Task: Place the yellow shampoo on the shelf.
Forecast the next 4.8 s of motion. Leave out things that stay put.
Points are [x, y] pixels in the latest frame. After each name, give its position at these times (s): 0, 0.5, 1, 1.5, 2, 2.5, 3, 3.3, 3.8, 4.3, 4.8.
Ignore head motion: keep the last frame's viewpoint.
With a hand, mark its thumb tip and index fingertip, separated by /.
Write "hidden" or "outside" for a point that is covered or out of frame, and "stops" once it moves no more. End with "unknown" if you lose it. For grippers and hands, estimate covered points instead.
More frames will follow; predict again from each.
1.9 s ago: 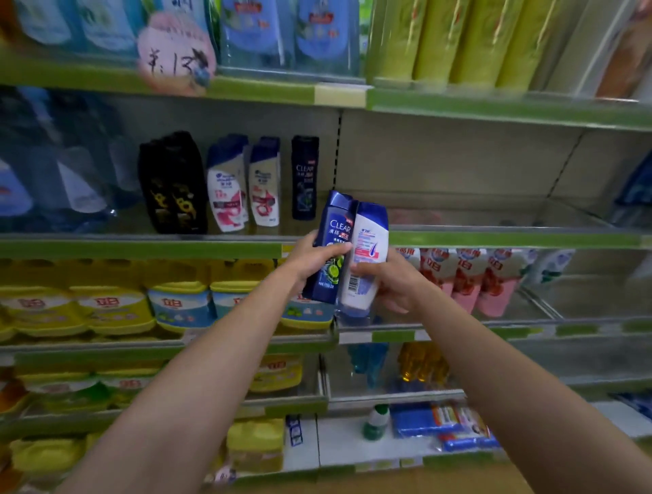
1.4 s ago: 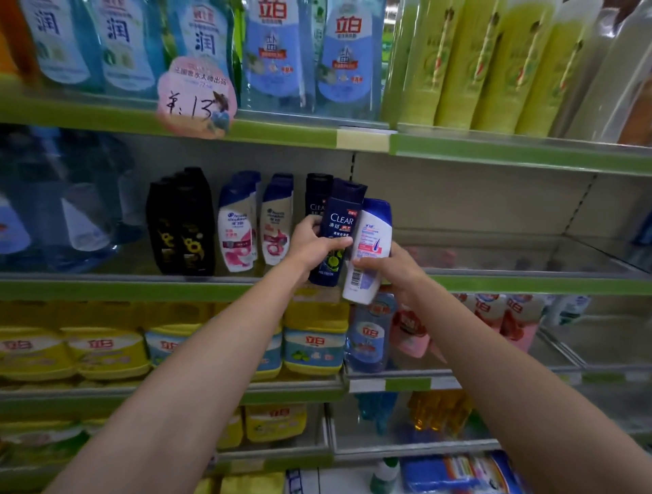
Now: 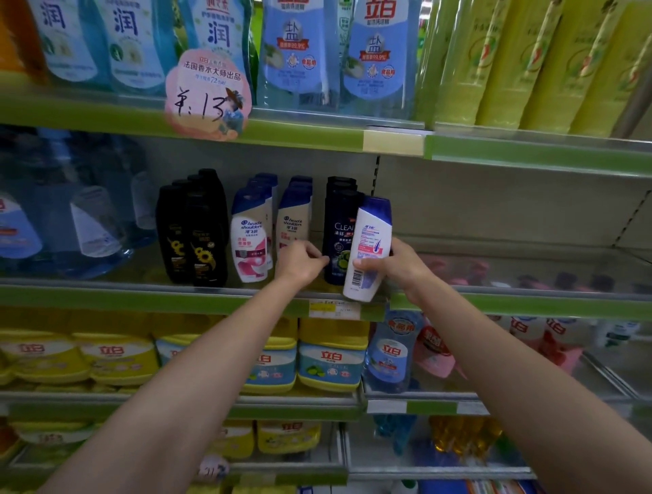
white Head & Shoulders bottle with blue cap: [368, 250] [305, 240] [299, 243] [295, 237] stops
left hand: [327, 255]/[322, 254] [281, 262]/[276, 266] [283, 270]/[279, 268] [305, 319]/[299, 312] [327, 483]/[323, 462] outside outside outside outside outside outside
right hand: [354, 264]/[363, 247] [290, 254]/[304, 237] [287, 264]/[308, 249] [316, 320]/[325, 298] [358, 489]/[365, 458] outside outside outside outside outside outside

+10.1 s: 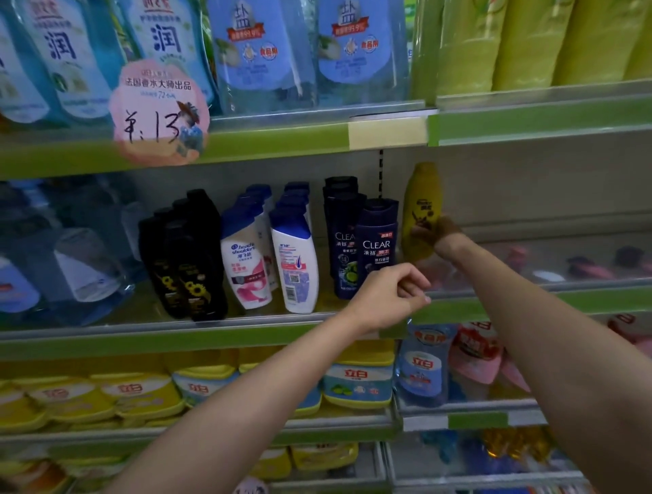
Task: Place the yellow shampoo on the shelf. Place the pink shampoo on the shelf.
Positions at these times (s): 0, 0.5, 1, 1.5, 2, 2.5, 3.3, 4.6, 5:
left hand: [428, 297]/[427, 286] [434, 312]/[432, 301] [436, 392]/[429, 376] outside outside outside outside outside outside
right hand: [409, 235]/[417, 232] [436, 263]/[454, 241] [459, 388]/[467, 356] outside outside outside outside outside outside

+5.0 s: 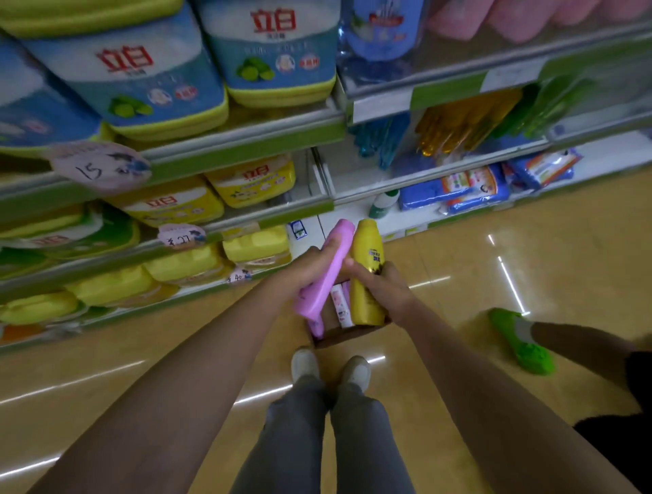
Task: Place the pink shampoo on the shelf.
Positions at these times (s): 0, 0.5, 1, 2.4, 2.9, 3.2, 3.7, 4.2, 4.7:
yellow Rejoice shampoo bottle: [367, 273] [408, 210] hidden hidden hidden hidden hidden hidden hidden
pink Rejoice shampoo bottle: [326, 270] [346, 205] [385, 76] hidden hidden hidden hidden hidden hidden
left hand: [343, 227]/[333, 263] [364, 176]/[369, 194] [417, 109]/[410, 87] unknown
right hand: [344, 263]/[360, 281] [374, 196]/[385, 202] [428, 92]/[418, 86] unknown

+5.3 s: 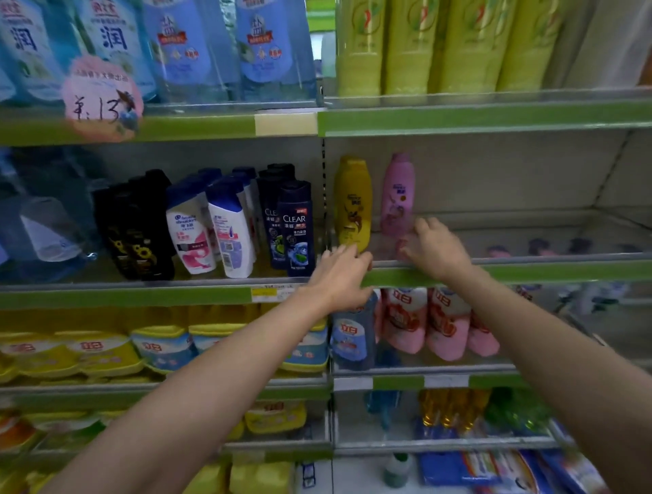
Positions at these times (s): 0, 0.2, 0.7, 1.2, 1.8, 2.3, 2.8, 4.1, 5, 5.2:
pink Rejoice shampoo bottle: hidden hidden outside outside outside outside outside outside [303, 376] [294, 350]
white Clear shampoo bottle: hidden hidden outside outside outside outside outside outside [334, 398] [329, 370]
left hand: [374, 284]/[368, 262] [354, 305]/[350, 278] [301, 425]/[306, 398] outside outside outside outside outside [297, 350]/[311, 367] [274, 317]/[310, 342]
right hand: [401, 249]/[415, 232] [382, 278]/[390, 255] [330, 428]/[343, 401] outside outside outside outside outside [316, 392]/[319, 381] [329, 349]/[320, 354]

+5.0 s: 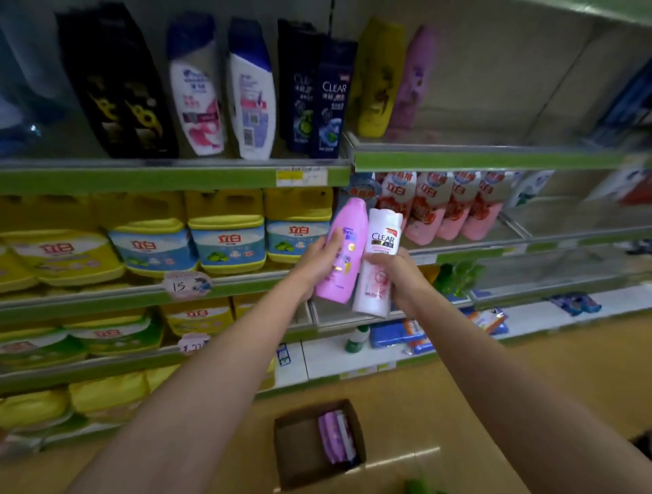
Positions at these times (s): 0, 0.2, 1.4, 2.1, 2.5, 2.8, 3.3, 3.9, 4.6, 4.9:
pink Rejoice shampoo bottle: [342, 251] [343, 224] [334, 126] [345, 124] [407, 117] [428, 109] [443, 89] [432, 88] stops
white Clear shampoo bottle: [378, 263] [379, 238] [378, 141] [384, 139] [443, 125] [469, 114] [489, 90] [458, 80] stops
left hand: [343, 225]/[348, 243] [330, 191]/[357, 217] [351, 135]/[335, 115] [359, 134]/[343, 113] [422, 128]/[403, 109] [440, 123]/[420, 103] [456, 98]/[432, 92] [440, 104]/[423, 99] [440, 135]/[417, 112] [419, 164]/[413, 141]
right hand: [363, 260]/[363, 251] [380, 219]/[373, 225] [354, 150]/[351, 129] [362, 148]/[358, 129] [422, 134]/[421, 116] [448, 122]/[442, 111] [469, 98]/[480, 87] [440, 95]/[451, 75] [444, 127]/[467, 111] [440, 165]/[462, 144]

